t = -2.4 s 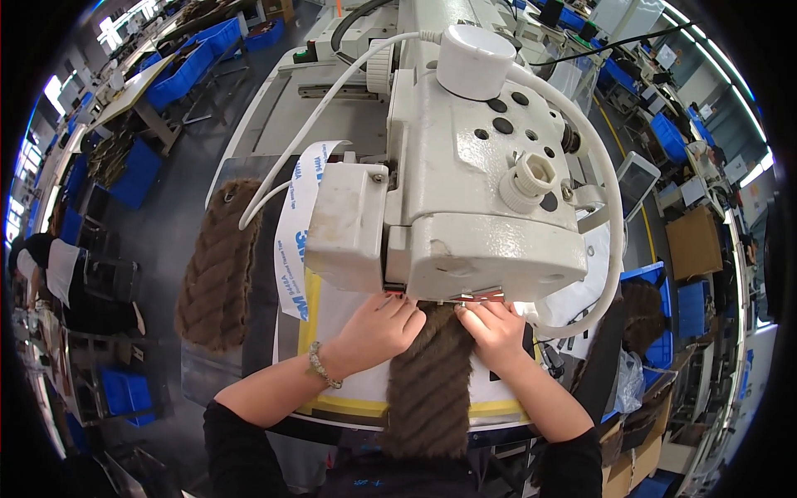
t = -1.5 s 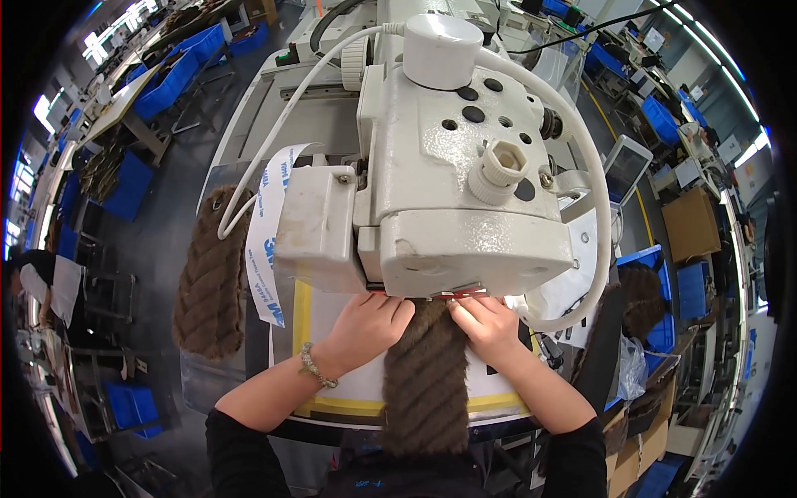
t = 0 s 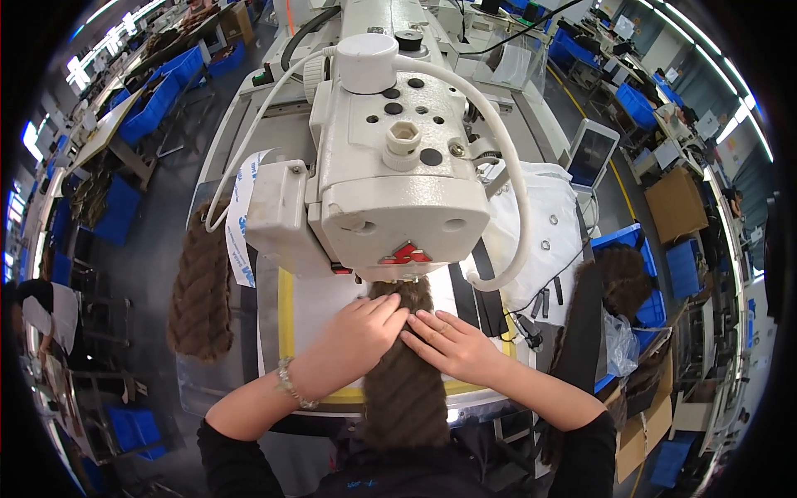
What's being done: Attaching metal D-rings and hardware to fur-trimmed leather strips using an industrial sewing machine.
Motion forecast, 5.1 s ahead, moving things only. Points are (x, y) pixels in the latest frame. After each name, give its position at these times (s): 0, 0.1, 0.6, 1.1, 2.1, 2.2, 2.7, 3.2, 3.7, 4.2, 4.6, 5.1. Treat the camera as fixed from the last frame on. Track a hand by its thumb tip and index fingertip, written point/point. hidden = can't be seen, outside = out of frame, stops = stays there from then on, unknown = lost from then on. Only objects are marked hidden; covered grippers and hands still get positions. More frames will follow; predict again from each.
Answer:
left hand: (377, 334)/(398, 313) (401, 316)/(421, 298) (395, 314)/(410, 301) (396, 320)/(413, 303) (392, 385)/(401, 376) (392, 385)/(401, 376) (397, 388)/(390, 387) (377, 356)/(378, 352) (374, 340)/(364, 278) (380, 328)/(397, 308) (371, 334)/(392, 314) (369, 334)/(389, 316)
right hand: (431, 348)/(410, 331) (422, 355)/(402, 338) (415, 358)/(401, 334) (425, 359)/(413, 338) (406, 323)/(384, 310) (405, 322)/(385, 311) (396, 324)/(383, 309) (396, 326)/(384, 314) (459, 335)/(448, 330) (436, 332)/(422, 319) (433, 339)/(421, 323) (433, 340)/(421, 322)

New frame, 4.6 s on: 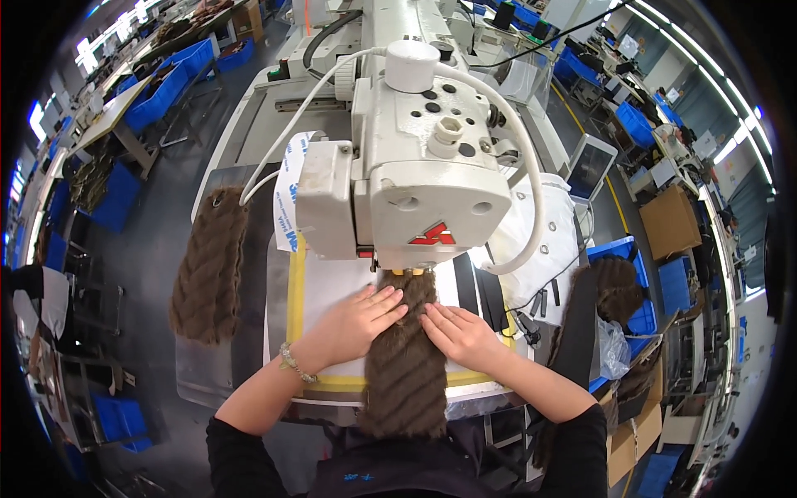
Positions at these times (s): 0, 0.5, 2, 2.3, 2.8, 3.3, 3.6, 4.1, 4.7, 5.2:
metal D-ring: (544, 249) (544, 249) (541, 248) (534, 253) (424, 380) (414, 366) (410, 357) (407, 347) (407, 363) (404, 360)
small black leather tab: (544, 303) (544, 303) (544, 303) (544, 303) (544, 303) (539, 305) (542, 303) (453, 370) (411, 372) (408, 374)
left hand: (380, 325)/(401, 307) (378, 325)/(399, 308) (379, 332)/(396, 315) (381, 336)/(397, 320) (409, 388)/(415, 383) (402, 370)/(410, 367) (399, 362)/(406, 358) (400, 354)/(407, 343) (394, 372)/(400, 360) (394, 372)/(401, 362)
right hand: (439, 333)/(429, 316) (439, 334)/(429, 316) (538, 253)/(543, 250) (533, 258)/(535, 256) (430, 384)/(438, 369) (538, 307)/(548, 300) (542, 309)/(549, 305) (454, 378)/(455, 371) (409, 380)/(428, 368) (406, 385)/(426, 371)

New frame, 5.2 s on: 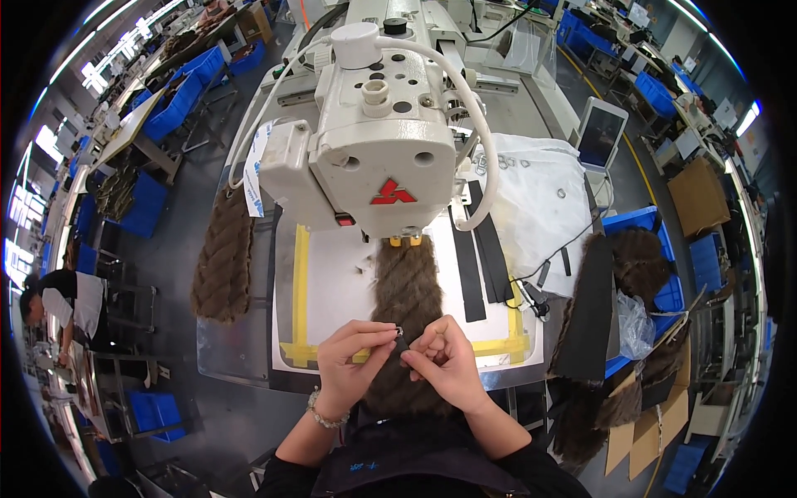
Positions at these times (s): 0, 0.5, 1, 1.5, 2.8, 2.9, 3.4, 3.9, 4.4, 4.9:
metal D-ring: (398, 330) (402, 336) (399, 339) (397, 338) (399, 352) (402, 351) (416, 308) (424, 245) (412, 253) (414, 253)
small black leather tab: (402, 344) (404, 340) (400, 341) (390, 338) (397, 345) (400, 343) (415, 302) (421, 241) hidden hidden
left hand: (391, 342)/(395, 332) (396, 353)/(405, 342) (394, 357)/(405, 342) (388, 358)/(399, 340) (395, 360)/(389, 347) (398, 360)/(393, 348) (388, 335)/(389, 309) (407, 295)/(409, 257) (400, 287)/(403, 261) (405, 279)/(409, 244)
right hand: (403, 356)/(423, 343) (407, 353)/(421, 342) (403, 367)/(410, 355) (397, 370)/(400, 356) (410, 363)/(404, 356) (411, 360)/(407, 355) (426, 326)/(421, 316) (434, 251)/(435, 243) (419, 263)/(415, 252) (423, 269)/(416, 258)

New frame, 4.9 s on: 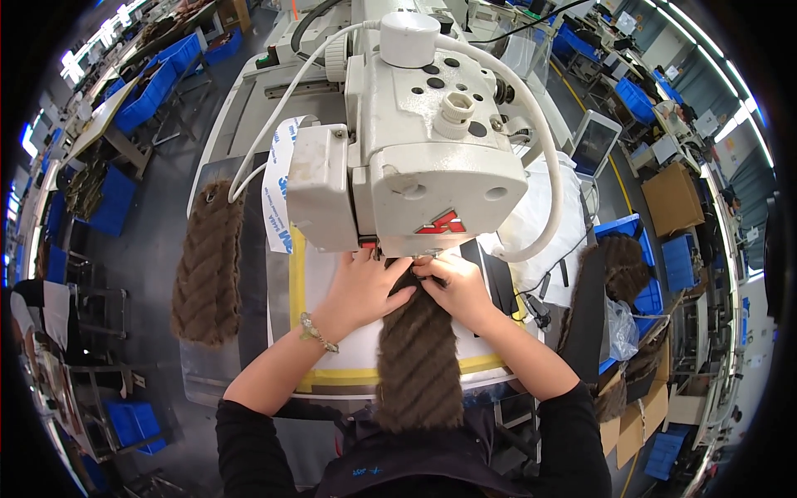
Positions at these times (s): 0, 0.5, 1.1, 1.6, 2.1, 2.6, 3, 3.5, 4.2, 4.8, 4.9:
left hand: (405, 292)/(410, 255) (403, 291)/(411, 256) (393, 286)/(395, 262) (394, 280)/(398, 260) (391, 273)/(403, 257) (391, 276)/(406, 258) (388, 282)/(398, 267) (393, 276)/(403, 259) (391, 275)/(406, 258) (389, 277)/(402, 258) (388, 279)/(400, 261)

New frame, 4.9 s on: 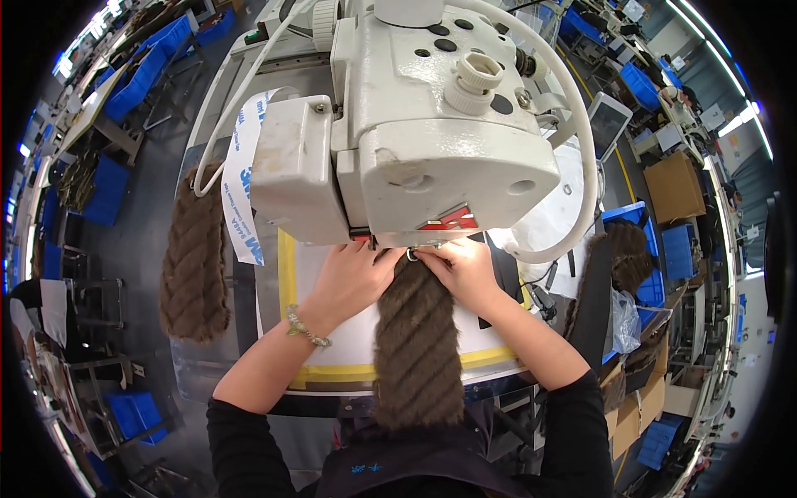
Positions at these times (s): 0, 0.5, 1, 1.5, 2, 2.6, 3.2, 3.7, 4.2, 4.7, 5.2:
left hand: (385, 266)/(399, 247) (387, 265)/(404, 246) (389, 268)/(407, 242) (387, 266)/(402, 245) (388, 268)/(400, 252) (388, 266)/(399, 253) (389, 266)/(399, 249) (388, 266)/(400, 248) (384, 270)/(400, 250) (380, 275)/(378, 245) (379, 287)/(383, 250)
right hand: (420, 257)/(419, 245) (420, 253)/(419, 245) (422, 251)/(420, 243) (420, 291)/(418, 255) (418, 294)/(418, 251) (419, 296)/(418, 249) (422, 291)/(418, 249) (421, 292)/(418, 249) (421, 290)/(420, 248) (415, 292)/(416, 245) (417, 297)/(416, 250)

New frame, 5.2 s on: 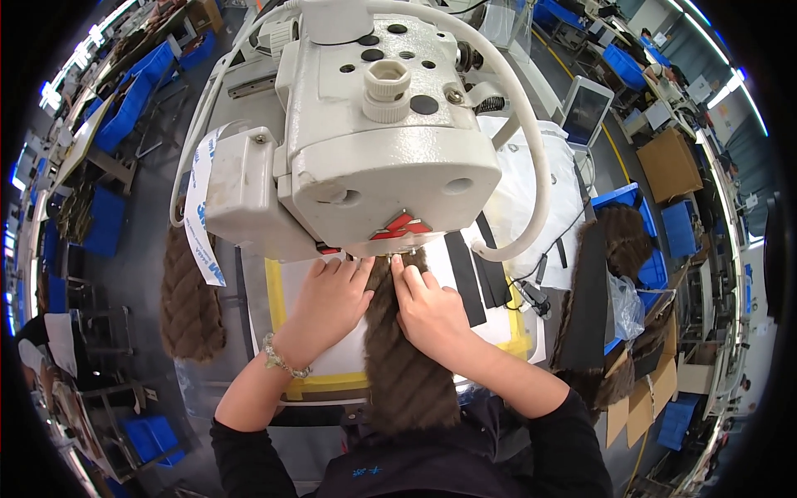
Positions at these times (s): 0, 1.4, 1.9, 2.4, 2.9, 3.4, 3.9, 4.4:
brown fur-trimmed leather strip: (406, 345) (406, 386) (421, 403) (432, 412) (434, 424) (430, 426) (424, 411) (428, 408)
metal D-ring: hidden (404, 361) (424, 389) (427, 396) (433, 411) (424, 412) (417, 399) hidden
small black leather tab: hidden (402, 348) (424, 378) (424, 384) (431, 399) (420, 400) (413, 386) hidden
left hand: (367, 296)/(368, 260) (399, 372)/(377, 322) (428, 394)/(389, 341) (390, 373)/(381, 343) (399, 400)/(388, 375) (381, 390)/(369, 369) (385, 378)/(392, 374) (375, 416)/(329, 382)
right hand: (406, 303)/(400, 257) (419, 373)/(427, 363) (432, 371)/(428, 373) (443, 370)/(429, 376) (436, 377)/(421, 380) (437, 389)/(424, 386) (423, 399)/(422, 379) (450, 402)/(445, 395)

